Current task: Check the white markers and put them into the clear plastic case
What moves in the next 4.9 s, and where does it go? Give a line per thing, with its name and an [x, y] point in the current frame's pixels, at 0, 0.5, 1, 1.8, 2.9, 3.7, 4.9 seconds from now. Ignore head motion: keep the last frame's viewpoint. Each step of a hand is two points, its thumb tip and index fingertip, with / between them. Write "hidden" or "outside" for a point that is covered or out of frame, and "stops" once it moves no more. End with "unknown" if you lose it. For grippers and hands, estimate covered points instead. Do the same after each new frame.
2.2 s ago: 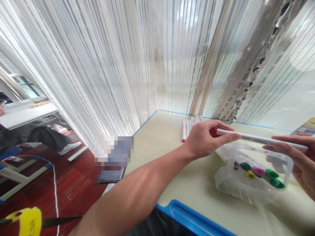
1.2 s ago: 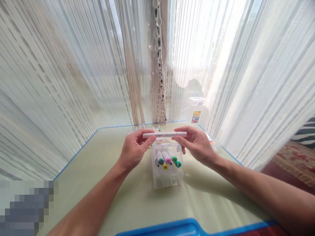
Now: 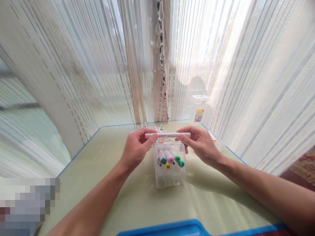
left hand: [160, 136]/[158, 135] [153, 132]/[157, 135] [159, 134]/[158, 132] [157, 133]/[157, 132] [154, 131]/[156, 129] [154, 130]/[156, 129] [151, 130]/[154, 129]
right hand: [178, 136]/[177, 135] [180, 132]/[177, 134] [181, 132]/[177, 134] [181, 131]/[179, 131] [187, 125]/[182, 126] stops

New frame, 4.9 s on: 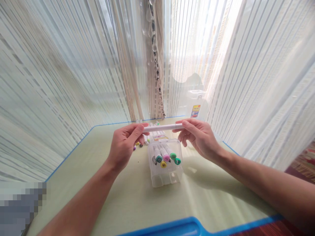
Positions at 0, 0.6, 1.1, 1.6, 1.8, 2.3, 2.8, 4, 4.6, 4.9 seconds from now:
left hand: [145, 127]/[148, 126] [157, 135]/[151, 134] [147, 128]/[149, 126] [146, 127]/[148, 125] [153, 132]/[150, 129] [148, 129]/[150, 127] [152, 130]/[150, 129] [156, 136]/[151, 133] [143, 125]/[147, 125] [150, 130]/[149, 128]
right hand: [182, 121]/[177, 125] [175, 132]/[179, 130] [180, 124]/[176, 124] [182, 122]/[176, 122] [178, 129]/[176, 125] [180, 124]/[174, 123] [179, 125]/[177, 126] [177, 132]/[178, 129] [183, 121]/[176, 121] [179, 127]/[176, 125]

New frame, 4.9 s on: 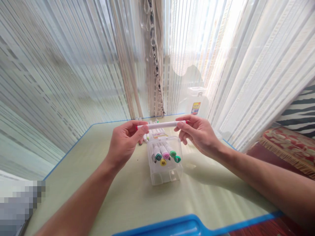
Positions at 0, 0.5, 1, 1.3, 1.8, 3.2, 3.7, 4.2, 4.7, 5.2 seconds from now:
left hand: [150, 127]/[149, 125] [146, 125]/[149, 124] [151, 128]/[150, 125] [156, 135]/[151, 129] [143, 123]/[148, 121] [156, 133]/[150, 130] [143, 123]/[146, 122] [144, 124]/[147, 125] [147, 126]/[149, 124] [140, 123]/[153, 121]
right hand: [178, 124]/[176, 122] [180, 120]/[175, 121] [180, 120]/[177, 123] [176, 129]/[177, 127] [183, 116]/[175, 119] [176, 128]/[177, 126] [180, 120]/[174, 120] [179, 120]/[176, 122] [180, 120]/[177, 122] [181, 118]/[179, 119]

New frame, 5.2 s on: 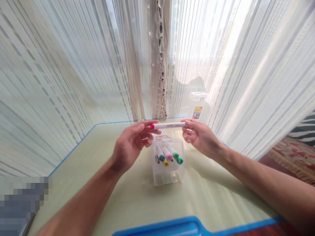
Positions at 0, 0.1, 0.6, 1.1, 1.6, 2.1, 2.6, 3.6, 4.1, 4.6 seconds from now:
left hand: [146, 124]/[158, 123] [145, 125]/[160, 124] [149, 125]/[160, 125] [155, 130]/[152, 130] [151, 127]/[150, 128] [151, 127]/[152, 126] [152, 128]/[151, 128] [150, 127]/[150, 128] [152, 128]/[152, 130] [152, 128]/[152, 131]
right hand: [184, 122]/[182, 123] [184, 123]/[183, 123] [184, 122]/[183, 124] [182, 135]/[185, 129] [184, 125]/[181, 125] [182, 126]/[180, 126] [181, 127]/[180, 127] [182, 128]/[181, 126] [183, 126]/[180, 127] [183, 124]/[180, 130]

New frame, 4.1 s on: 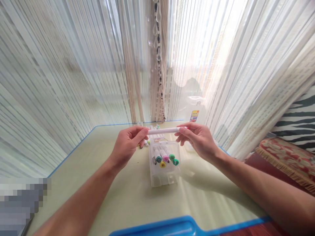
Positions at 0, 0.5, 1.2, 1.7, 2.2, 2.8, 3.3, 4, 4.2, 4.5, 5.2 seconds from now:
white marker with red-pink ends: [163, 131] [164, 130] [165, 131] [167, 128] [221, 139] [169, 158] [160, 152] stops
left hand: [150, 130]/[150, 132] [150, 130]/[150, 134] [146, 132]/[147, 129] [142, 129]/[144, 122] [140, 129]/[143, 128] [139, 131]/[142, 128] [140, 132]/[142, 129] [141, 135]/[145, 134] [145, 138]/[148, 139] [144, 137]/[147, 139] [141, 153]/[145, 147]
right hand: [180, 128]/[177, 129] [179, 127]/[177, 133] [177, 139]/[177, 133] [182, 135]/[180, 130] [240, 142]/[256, 124] [173, 162]/[171, 162] [159, 160]/[165, 161] [191, 128]/[189, 130] unknown

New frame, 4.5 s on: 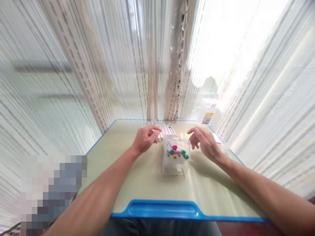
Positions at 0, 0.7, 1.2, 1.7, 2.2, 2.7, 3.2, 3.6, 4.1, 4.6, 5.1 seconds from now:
white marker with red-pink ends: [174, 146] [174, 146] [175, 145] [174, 146] [174, 149] [177, 130] [174, 131] [185, 130] hidden hidden hidden
clear plastic case with hinged lid: [176, 156] [176, 156] [176, 158] [177, 164] [172, 167] [166, 140] [170, 139] [176, 139] [179, 136] [181, 138] [180, 139]
left hand: [160, 132]/[162, 134] [157, 145]/[160, 141] [174, 169]/[170, 149] [173, 171]/[163, 148] [164, 171]/[166, 151] [150, 138]/[153, 133] [172, 134]/[160, 118] [181, 131]/[178, 109] [183, 133]/[182, 115] [176, 124]/[178, 121] [179, 125]/[179, 122]
right hand: [194, 128]/[189, 135] [191, 150]/[184, 133] [189, 167]/[182, 143] [187, 169]/[181, 148] [180, 165]/[176, 137] [171, 150]/[177, 138] [168, 151]/[176, 141] [174, 157]/[170, 138] [172, 150]/[180, 140] [184, 146]/[189, 120] [184, 146]/[187, 125]

